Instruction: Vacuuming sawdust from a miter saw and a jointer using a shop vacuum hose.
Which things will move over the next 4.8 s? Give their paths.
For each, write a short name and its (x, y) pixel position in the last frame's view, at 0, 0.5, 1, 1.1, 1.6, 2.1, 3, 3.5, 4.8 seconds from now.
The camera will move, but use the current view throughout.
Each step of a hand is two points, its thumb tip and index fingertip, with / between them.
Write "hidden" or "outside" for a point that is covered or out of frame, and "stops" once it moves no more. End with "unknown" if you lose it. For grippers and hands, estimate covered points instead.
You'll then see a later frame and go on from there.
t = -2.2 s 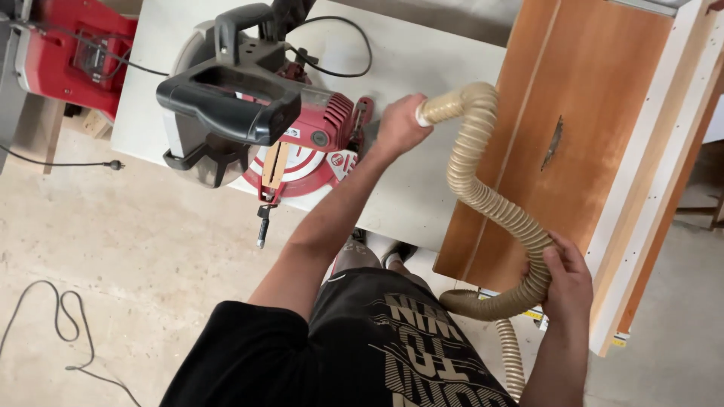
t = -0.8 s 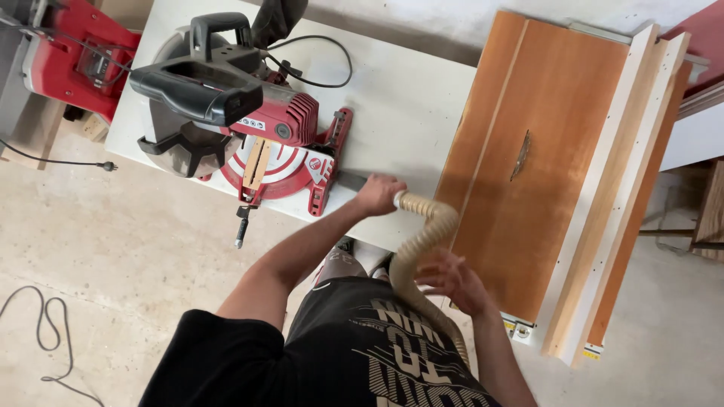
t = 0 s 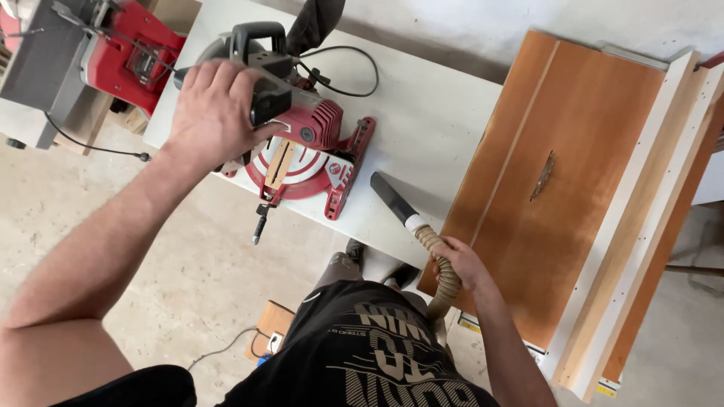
beige ribbed vacuum hose with black nozzle: (433, 243) (453, 153) (469, 93) (439, 97) (350, 121) (342, 107) (370, 222) (380, 217) (366, 225)
red and black miter saw: (277, 124) (277, 116) (263, 110) (253, 108) (192, 88) (162, 81) (189, 91) (288, 125) (214, 55)
left hand: (289, 129)/(255, 75) (289, 114)/(256, 95) (251, 113)/(220, 83) (227, 103)/(191, 69) (78, 41)/outside (97, 49)/(59, 17) (152, 67)/(124, 47) (282, 120)/(260, 95) outside
right hand: (434, 248)/(430, 241) (468, 181)/(454, 147) (476, 120)/(467, 82) (439, 122)/(442, 76) (314, 73)/(322, 47) (335, 115)/(348, 103) (371, 224)/(368, 228) (367, 220)/(367, 216) (346, 237)/(369, 221)

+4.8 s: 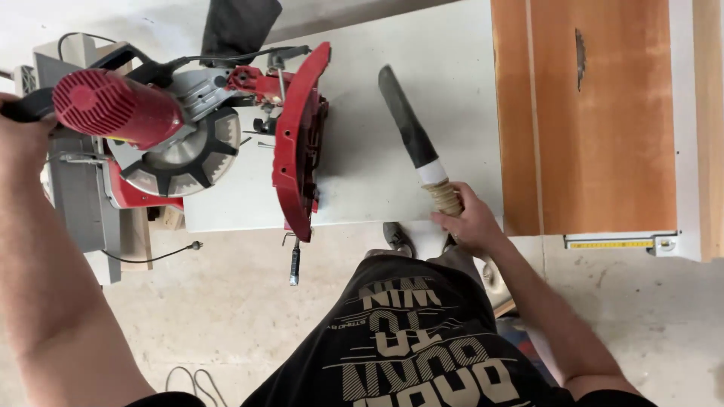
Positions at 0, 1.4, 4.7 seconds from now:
beige ribbed vacuum hose with black nozzle: (442, 194) (400, 177) (381, 162)
left hand: (64, 104)/(26, 83) (69, 127)/(32, 111) (71, 125)/(31, 116)
right hand: (429, 215)/(441, 189) (396, 200)/(405, 156) (374, 169)/(378, 156)

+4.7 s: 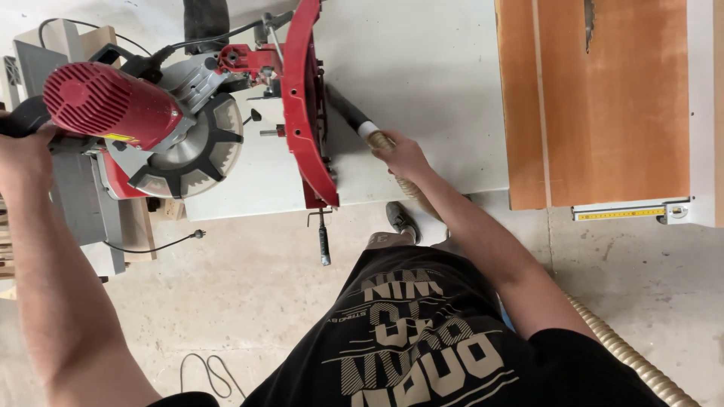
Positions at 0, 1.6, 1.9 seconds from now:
beige ribbed vacuum hose with black nozzle: (380, 142) (459, 227) (376, 191)
red and black miter saw: (209, 107) (444, 72) (422, 67)
left hand: (59, 120)/(17, 113) (524, 4)/outside unknown
right hand: (373, 150)/(376, 136) (463, 239)/(456, 219) (372, 202)/(375, 181)

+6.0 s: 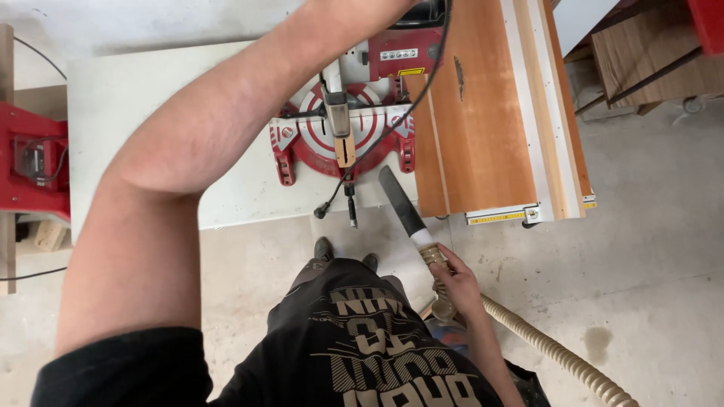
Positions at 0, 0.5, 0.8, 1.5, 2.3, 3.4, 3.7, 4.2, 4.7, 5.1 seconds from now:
beige ribbed vacuum hose with black nozzle: (434, 258) (449, 268) (470, 218) (416, 91) (253, 66) (354, 223) (364, 195) (271, 266) (43, 352) outside
red and black miter saw: (351, 96) (351, 96) (351, 96) (333, 87) (223, 82) (233, 95) stops
right hand: (434, 265)/(441, 246) (444, 274)/(458, 253) (451, 226)/(460, 211) (431, 35)/(444, 11) (228, 10)/outside (335, 223)/(355, 214) (346, 166)/(353, 166) (262, 271)/(276, 257) (40, 387)/(35, 340) outside

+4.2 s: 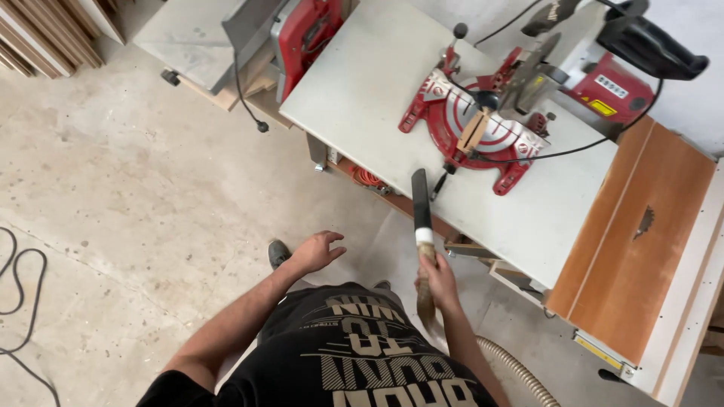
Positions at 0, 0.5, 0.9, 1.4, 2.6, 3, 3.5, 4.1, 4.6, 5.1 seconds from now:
beige ribbed vacuum hose with black nozzle: (427, 256) (277, 193) (234, 133) (172, 113) (159, 21) (149, 20) (132, 10) (152, 26) (125, 52) (140, 122)
left hand: (343, 248)/(342, 237) (269, 175)/(274, 166) (234, 103)/(226, 80) (190, 95)/(184, 66) (206, 15)/outside (200, 17)/outside (180, 8)/outside (183, 9)/(200, 9) (164, 50)/(176, 34) (180, 111)/(172, 89)
right hand: (423, 254)/(429, 250) (270, 220)/(280, 179) (244, 202)/(259, 150) (148, 177)/(173, 128) (72, 38)/(127, 16) (59, 36)/(113, 11) (49, 30)/outside (72, 46)/(117, 28) (41, 85)/(92, 54) (66, 178)/(114, 132)

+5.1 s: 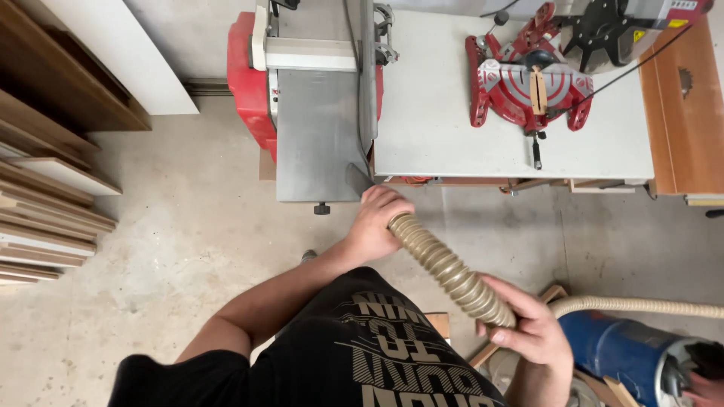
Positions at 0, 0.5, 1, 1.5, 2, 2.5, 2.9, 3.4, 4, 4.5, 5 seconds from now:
beige ribbed vacuum hose with black nozzle: (439, 260) (333, 177) (331, 215) (376, 284) (423, 97) outside outside outside outside outside outside
left hand: (410, 229)/(411, 216) (368, 131)/(358, 118) (363, 184)/(355, 169) (359, 228)/(350, 216) (390, 61)/(390, 37) outside outside outside outside outside outside
right hand: (485, 340)/(479, 282) (351, 243)/(356, 181) (373, 297)/(359, 233) (437, 334)/(411, 274) (432, 129)/(442, 92) (332, 23)/outside outside outside outside outside outside

